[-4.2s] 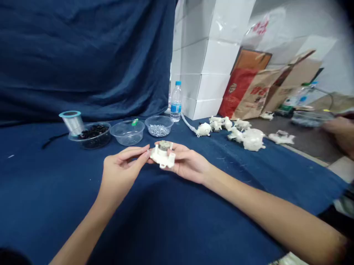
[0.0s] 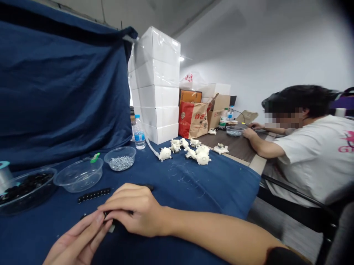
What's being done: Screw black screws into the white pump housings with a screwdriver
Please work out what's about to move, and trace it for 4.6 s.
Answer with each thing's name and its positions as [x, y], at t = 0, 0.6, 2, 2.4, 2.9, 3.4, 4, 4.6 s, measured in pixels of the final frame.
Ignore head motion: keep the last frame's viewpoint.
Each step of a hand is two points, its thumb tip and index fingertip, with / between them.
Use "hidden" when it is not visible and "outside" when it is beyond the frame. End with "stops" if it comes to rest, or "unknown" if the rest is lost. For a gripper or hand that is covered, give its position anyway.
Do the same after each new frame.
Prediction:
small black rubber foot: hidden [111, 208] [114, 210] [115, 210] [113, 205] [113, 199] [113, 201] [118, 192]
small silver screw: hidden [111, 204] [116, 205] [116, 205] [115, 200] [113, 195] [115, 196] hidden
right hand: [103, 214]/[97, 210] [108, 207]/[99, 197] [101, 215]/[102, 198] [101, 215]/[101, 199] [101, 211]/[102, 195] [103, 205]/[101, 194] [110, 211]/[107, 195] [110, 204]/[110, 192]

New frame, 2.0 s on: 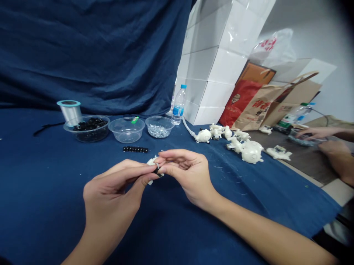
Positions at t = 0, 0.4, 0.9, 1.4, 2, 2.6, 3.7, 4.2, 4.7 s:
small black rubber foot: [157, 170] [157, 170] [156, 165] [157, 161] [157, 163] [161, 157] [172, 143] [168, 149] [166, 152]
small silver screw: [158, 166] [158, 166] [158, 162] [158, 158] [159, 160] hidden [167, 149] [165, 155] hidden
left hand: [154, 171]/[159, 169] [154, 169]/[159, 170] [155, 167]/[160, 161] [154, 163]/[159, 161] [155, 164]/[157, 157] [157, 157]/[160, 153] [160, 165]/[154, 147] [162, 166]/[157, 154] [166, 172]/[159, 154]
right hand: [158, 169]/[161, 154] [157, 169]/[159, 155] [156, 166]/[158, 152] [159, 161]/[156, 150] [163, 170]/[159, 154] [163, 163]/[161, 152] [173, 147]/[171, 140] [168, 154]/[166, 145] [165, 158]/[164, 149]

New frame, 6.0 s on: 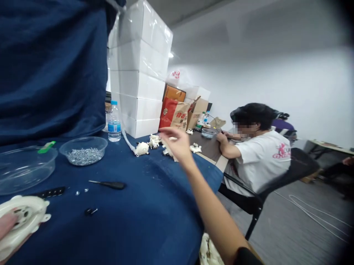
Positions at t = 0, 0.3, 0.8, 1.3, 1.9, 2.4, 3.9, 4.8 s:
white pump housing with metal motor: [27, 212] [31, 206] [37, 196] outside [7, 215] [5, 216] [16, 215] [13, 216]
white pump housing with black feet: [196, 148] [195, 148] [186, 127] [88, 188] [101, 187] [95, 184] [89, 186] [92, 183]
right hand: [154, 137]/[156, 133] [195, 140]/[198, 139] [180, 133]/[186, 123] [84, 214]/[71, 194] [85, 208]/[92, 177] [95, 185]/[87, 177] [88, 192]/[89, 172] [94, 190]/[93, 169]

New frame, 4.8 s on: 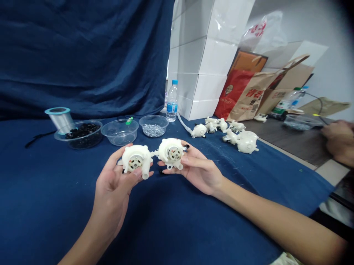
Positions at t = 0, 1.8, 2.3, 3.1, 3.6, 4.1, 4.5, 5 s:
white pump housing with metal motor: [137, 160] hidden [139, 157] [127, 160] [140, 167] [140, 168] [142, 171] [140, 170]
white pump housing with black feet: [171, 153] [284, 131] [273, 141] [267, 139] stops
small black rubber foot: [161, 163] [161, 163] [161, 163] [162, 168] [163, 171] [168, 158] [164, 157] [160, 161]
small silver screw: hidden [166, 174] [166, 174] hidden hidden [165, 165] [164, 167] [172, 218]
right hand: [179, 159]/[172, 142] [294, 116]/[285, 118] [281, 128]/[282, 130] [173, 180]/[157, 168] [163, 176]/[158, 174] [161, 166]/[160, 162] [159, 166]/[156, 161] [159, 161]/[162, 161]

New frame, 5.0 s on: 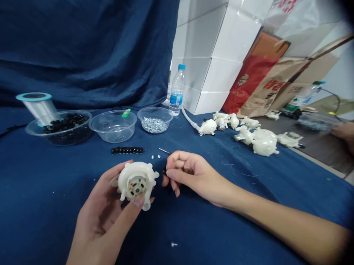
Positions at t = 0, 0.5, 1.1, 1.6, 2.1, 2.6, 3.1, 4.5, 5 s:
white pump housing with metal motor: [137, 183] [136, 184] [146, 219] [159, 252] outside outside outside outside outside
small black rubber foot: [165, 172] [170, 175] hidden hidden hidden hidden [155, 235] [156, 231] [153, 230]
small silver screw: [174, 244] [174, 244] [174, 244] [174, 244] [174, 244] [174, 244] [174, 244] hidden [151, 239]
left hand: [144, 189]/[131, 165] [140, 188]/[129, 167] [155, 217]/[145, 197] [177, 244]/[169, 217] outside/[156, 226] [145, 264]/[157, 240] [147, 257]/[158, 234] outside/[153, 225] unknown
right hand: [163, 171]/[167, 170] [174, 173]/[168, 175] [164, 170]/[161, 183] [162, 183]/[158, 189] [162, 203]/[156, 204] [158, 238]/[152, 228] [155, 246]/[157, 232] [172, 261]/[169, 258] [159, 243]/[150, 248]

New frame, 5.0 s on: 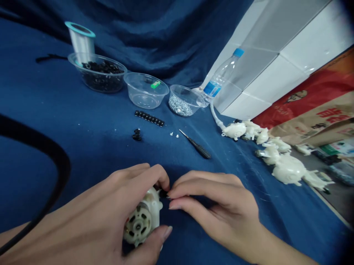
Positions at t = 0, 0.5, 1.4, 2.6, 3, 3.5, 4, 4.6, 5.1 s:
white pump housing with metal motor: [143, 220] [145, 219] [143, 215] [134, 225] [133, 216] [143, 221] [142, 215] [140, 226] [133, 245]
small black rubber foot: [163, 194] [161, 193] [158, 189] [169, 200] [169, 199] hidden hidden hidden hidden
right hand: [173, 204]/[167, 205] [169, 199]/[163, 199] [173, 197]/[163, 200] [173, 204]/[169, 197] [173, 203]/[164, 193] [176, 202]/[159, 211] [168, 206]/[160, 216] [167, 204]/[160, 217] [170, 218]/[164, 221]

